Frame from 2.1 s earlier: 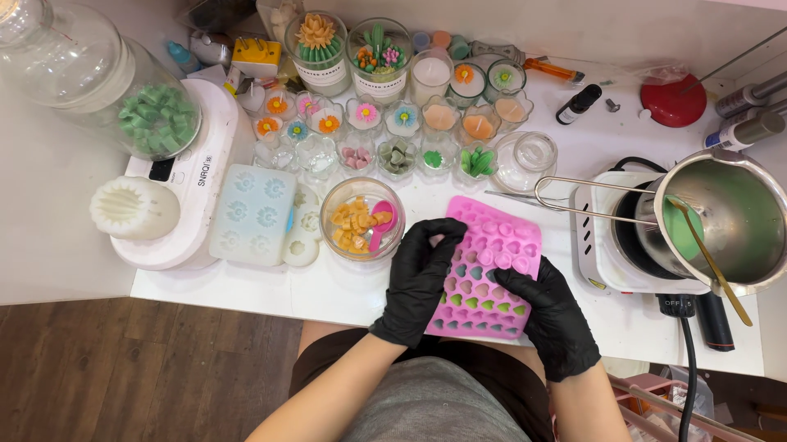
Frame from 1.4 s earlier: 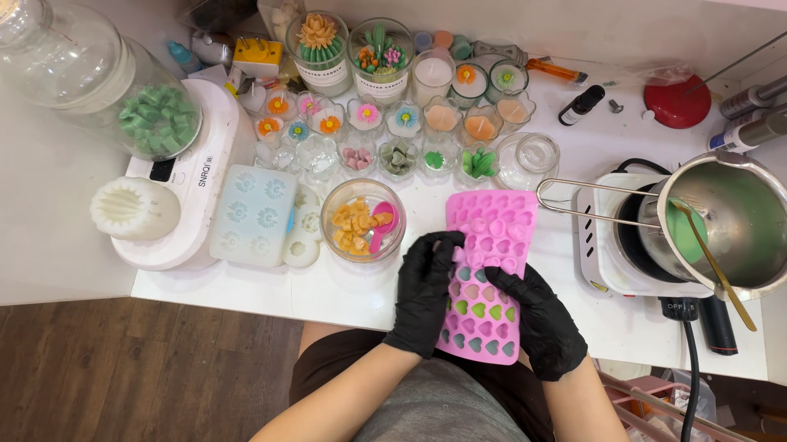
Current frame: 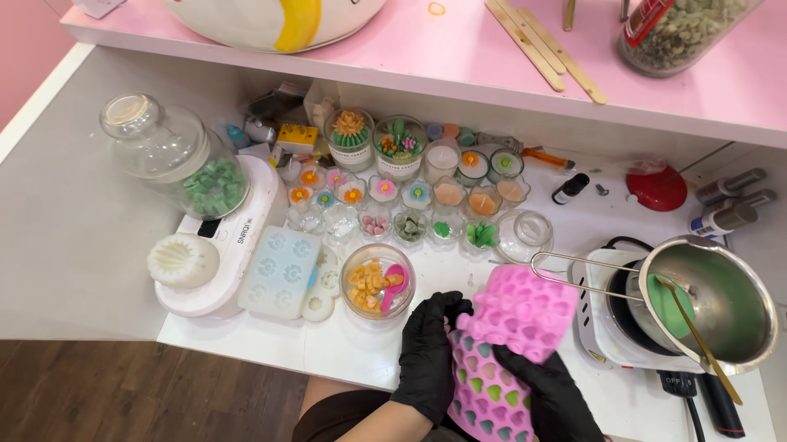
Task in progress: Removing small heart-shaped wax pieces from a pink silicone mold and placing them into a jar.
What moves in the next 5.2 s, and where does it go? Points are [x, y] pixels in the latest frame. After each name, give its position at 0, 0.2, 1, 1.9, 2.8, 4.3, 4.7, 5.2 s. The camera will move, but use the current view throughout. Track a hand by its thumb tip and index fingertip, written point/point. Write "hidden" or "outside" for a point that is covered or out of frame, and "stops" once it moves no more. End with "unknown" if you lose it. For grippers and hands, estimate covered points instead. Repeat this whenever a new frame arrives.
pink silicone heart mold: [507, 354] [513, 357] [504, 350] [489, 306] [486, 317] [495, 329] [487, 331] [488, 331]
small pink wax hearts: hidden hidden hidden hidden hidden [470, 321] [382, 223] hidden
left hand: [439, 305]/[458, 302] [424, 298]/[435, 286] [365, 177]/[384, 177] [520, 333]/[515, 307] [496, 336]/[487, 311] [484, 330]/[485, 313] [401, 232]/[407, 235] [383, 192]/[375, 204]
right hand: [510, 359]/[510, 330] [528, 351]/[531, 324] [527, 350]/[523, 317] [522, 342]/[523, 320] [512, 354]/[504, 335] [496, 352]/[491, 321] [502, 349]/[498, 318] [506, 353]/[501, 324]

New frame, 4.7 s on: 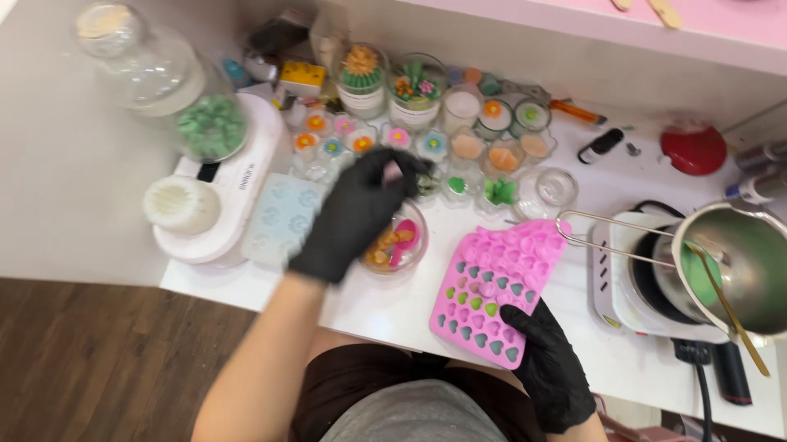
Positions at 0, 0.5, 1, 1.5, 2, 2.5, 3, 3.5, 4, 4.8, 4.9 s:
pink silicone heart mold: [494, 292] [495, 293] [507, 291] [515, 295] [511, 300] [515, 306] [520, 314] [525, 327] [531, 327] [536, 323] [527, 327]
small pink wax hearts: hidden hidden hidden hidden [456, 269] [471, 276] [490, 284] [452, 236] hidden hidden hidden
left hand: [412, 183]/[418, 187] [394, 139]/[385, 152] [486, 294]/[491, 270] [491, 293]/[491, 261] [471, 279]/[474, 258] [488, 286]/[487, 256] [496, 301]/[498, 267] [457, 249]/[453, 231] [385, 164]/[385, 165] [502, 300]/[485, 258] [500, 300]/[488, 281]
right hand: [509, 312]/[506, 281] [512, 315]/[509, 287] [509, 319]/[507, 288] [517, 323]/[518, 286] [526, 326]/[523, 297] [531, 332]/[525, 302] [537, 341]/[532, 305] [556, 355]/[548, 346] [560, 354]/[553, 341] [570, 347]/[554, 298] [562, 350]/[544, 300]

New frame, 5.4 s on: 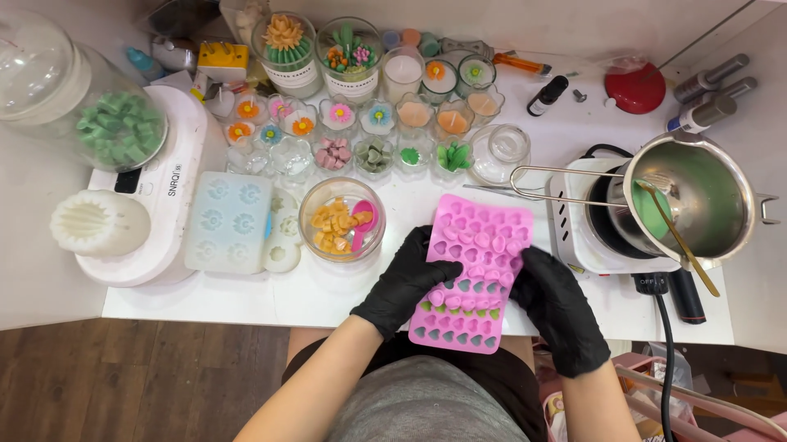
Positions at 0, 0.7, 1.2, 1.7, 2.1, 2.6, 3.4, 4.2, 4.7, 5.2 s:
pink silicone heart mold: [473, 275] [465, 270] [465, 277] [464, 276] [467, 275] [458, 281] [466, 277] [478, 274] stops
left hand: [457, 267]/[451, 237] [473, 246]/[464, 211] [468, 238]/[446, 213] [466, 243]/[457, 222] [472, 247]/[465, 215] [469, 238]/[443, 207] [454, 235]/[451, 212] [451, 251]/[455, 227] [450, 260]/[451, 211] [457, 264]/[456, 229]
right hand: [533, 261]/[516, 254] [493, 245]/[505, 229] [478, 249]/[494, 228] [488, 246]/[496, 217] [495, 251]/[499, 225] [492, 261]/[494, 243] [502, 261]/[509, 227] [496, 253]/[503, 243] [502, 269]/[512, 221] [489, 261]/[501, 239]

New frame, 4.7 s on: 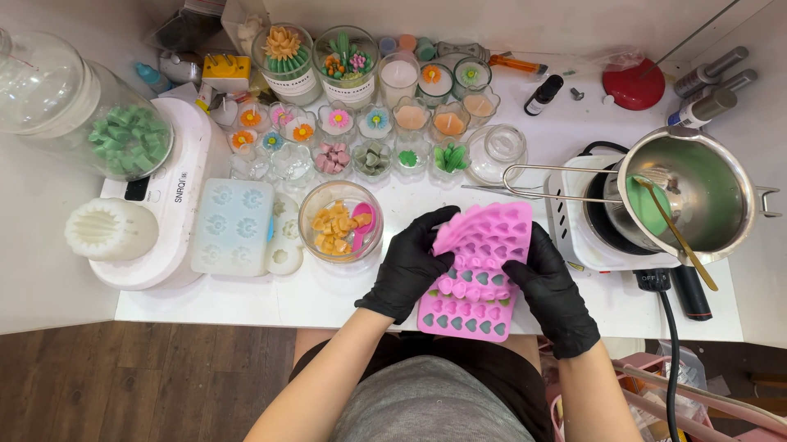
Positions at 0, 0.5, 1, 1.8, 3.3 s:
pink silicone heart mold: [476, 271] [478, 271] [477, 260] [472, 244] [477, 249]
left hand: [453, 260]/[453, 212] [460, 264]/[459, 229] [465, 255]/[456, 223] [462, 260]/[442, 212] [447, 268]/[442, 235]
right hand: [506, 268]/[515, 220] [492, 260]/[503, 238] [480, 266]/[494, 225] [488, 267]/[489, 229] [486, 265]/[496, 225]

